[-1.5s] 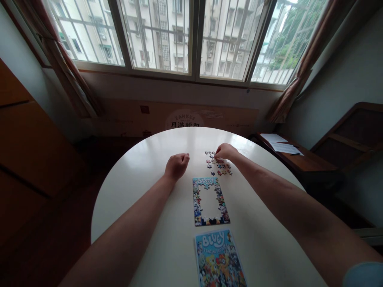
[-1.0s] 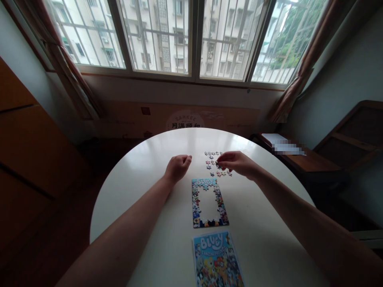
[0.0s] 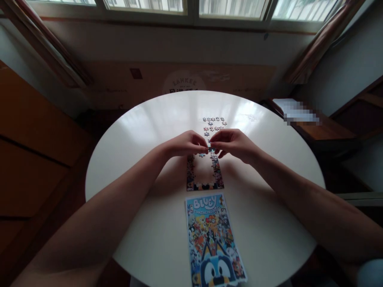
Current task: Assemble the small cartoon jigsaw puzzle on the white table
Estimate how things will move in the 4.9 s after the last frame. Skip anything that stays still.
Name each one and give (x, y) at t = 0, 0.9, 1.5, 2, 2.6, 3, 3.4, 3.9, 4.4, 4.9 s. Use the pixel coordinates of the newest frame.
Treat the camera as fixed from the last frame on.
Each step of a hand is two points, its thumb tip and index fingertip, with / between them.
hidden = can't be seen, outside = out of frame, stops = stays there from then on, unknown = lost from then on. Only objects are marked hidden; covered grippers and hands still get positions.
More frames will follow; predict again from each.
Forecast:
light blue jigsaw piece: (209, 148) (206, 146) (205, 147) (204, 150) (200, 153) (193, 155) (193, 154) (194, 154) (195, 154) hidden
left hand: (207, 153)/(207, 154) (207, 144)/(204, 149) (205, 144)/(203, 149) (203, 148)/(199, 153) (191, 150)/(178, 149) (191, 152)/(179, 149) stops
right hand: (209, 145)/(210, 144) (205, 150)/(214, 146) (207, 148)/(211, 146) (206, 152)/(203, 153) (202, 154)/(199, 155) (197, 156)/(194, 158) (197, 156)/(193, 158) (198, 155)/(194, 157) (205, 151)/(197, 151) (200, 155)/(195, 156)

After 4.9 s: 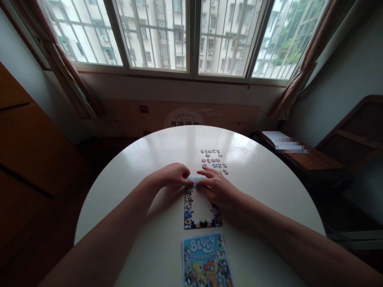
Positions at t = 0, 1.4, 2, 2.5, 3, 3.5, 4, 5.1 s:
blue and white jigsaw piece: (206, 151) (206, 151) (208, 153) (207, 161) (207, 178) (206, 181) (211, 172) (210, 188)
left hand: (194, 185)/(181, 183) (189, 163)/(175, 168) (190, 164)/(177, 168) (189, 160)/(176, 168) (193, 167)/(182, 170) (206, 183)/(203, 184) (204, 185)/(202, 186) (194, 168)/(186, 174)
right hand: (200, 188)/(195, 188) (208, 150)/(208, 148) (206, 153)/(210, 146) unknown

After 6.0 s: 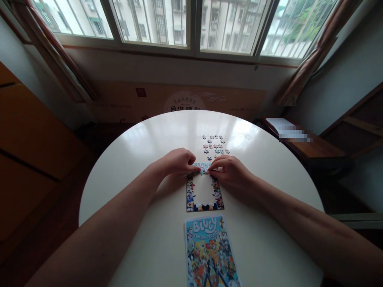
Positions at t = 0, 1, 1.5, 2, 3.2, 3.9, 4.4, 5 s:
left hand: (199, 171)/(186, 168) (207, 172)/(190, 171) (208, 173)/(190, 170) (208, 173)/(191, 170) (209, 171)/(211, 154) (204, 162)/(205, 155) (197, 161)/(194, 162) (194, 162)/(193, 162)
right hand: (210, 172)/(209, 173) (213, 174)/(206, 176) (220, 171)/(208, 174) stops

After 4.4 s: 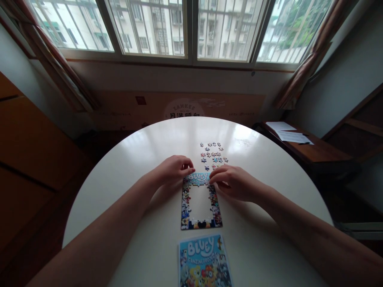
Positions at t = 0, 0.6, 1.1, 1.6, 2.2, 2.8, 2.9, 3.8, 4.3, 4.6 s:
yellow-orange jigsaw piece: hidden hidden hidden (220, 168) (220, 168) (220, 168) (220, 168) (222, 171) (203, 187) (194, 190)
left hand: (194, 172)/(192, 173) (192, 173)/(190, 173) (189, 163)/(184, 170) (169, 155)/(175, 154) (169, 160)/(173, 158) (168, 159)/(173, 157) (169, 159)/(173, 156) (169, 159)/(175, 156) (176, 159)/(180, 159) (191, 174)/(179, 172)
right hand: (218, 183)/(207, 187) (219, 184)/(209, 186) (220, 181)/(210, 182) (245, 151)/(243, 143) (246, 164)/(244, 158) (227, 168)/(219, 166) (225, 170)/(219, 169) (226, 171)/(223, 171) (205, 186)/(202, 189) (196, 190)/(194, 193)

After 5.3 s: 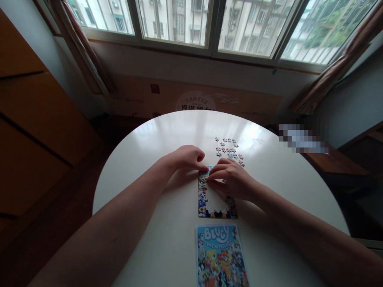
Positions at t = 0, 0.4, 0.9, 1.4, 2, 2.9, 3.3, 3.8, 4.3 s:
left hand: (207, 171)/(196, 165) (207, 171)/(195, 165) (207, 170)/(195, 164) (207, 168)/(194, 163) (190, 163)/(187, 160) (199, 161)/(187, 162) (199, 161)/(187, 161) stops
right hand: (209, 183)/(207, 185) (211, 182)/(206, 184) (217, 180)/(211, 182) (229, 192)/(231, 190) (242, 214)/(244, 207) (239, 160)/(239, 163) (246, 150)/(240, 149) (252, 147)/(244, 142) (234, 154)/(228, 152)

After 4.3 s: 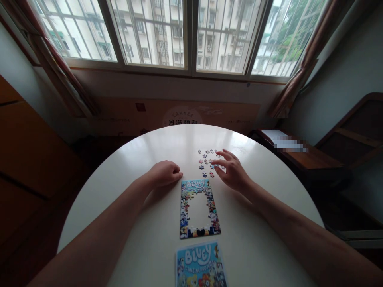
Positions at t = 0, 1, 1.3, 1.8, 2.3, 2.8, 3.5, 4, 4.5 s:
left hand: (182, 175)/(171, 179) (181, 175)/(172, 180) (181, 174)/(172, 179) (181, 174)/(171, 179) (181, 174)/(171, 178) (181, 174)/(171, 178) (182, 172)/(174, 177) (171, 154)/(164, 164) (169, 154)/(164, 164)
right hand: (216, 167)/(211, 165) (225, 159)/(220, 156) (233, 154)/(228, 151) (237, 153)/(234, 148) (234, 154)/(231, 150) (233, 155)/(230, 151) (235, 157)/(232, 152) (233, 157)/(229, 152) (230, 158)/(226, 154)

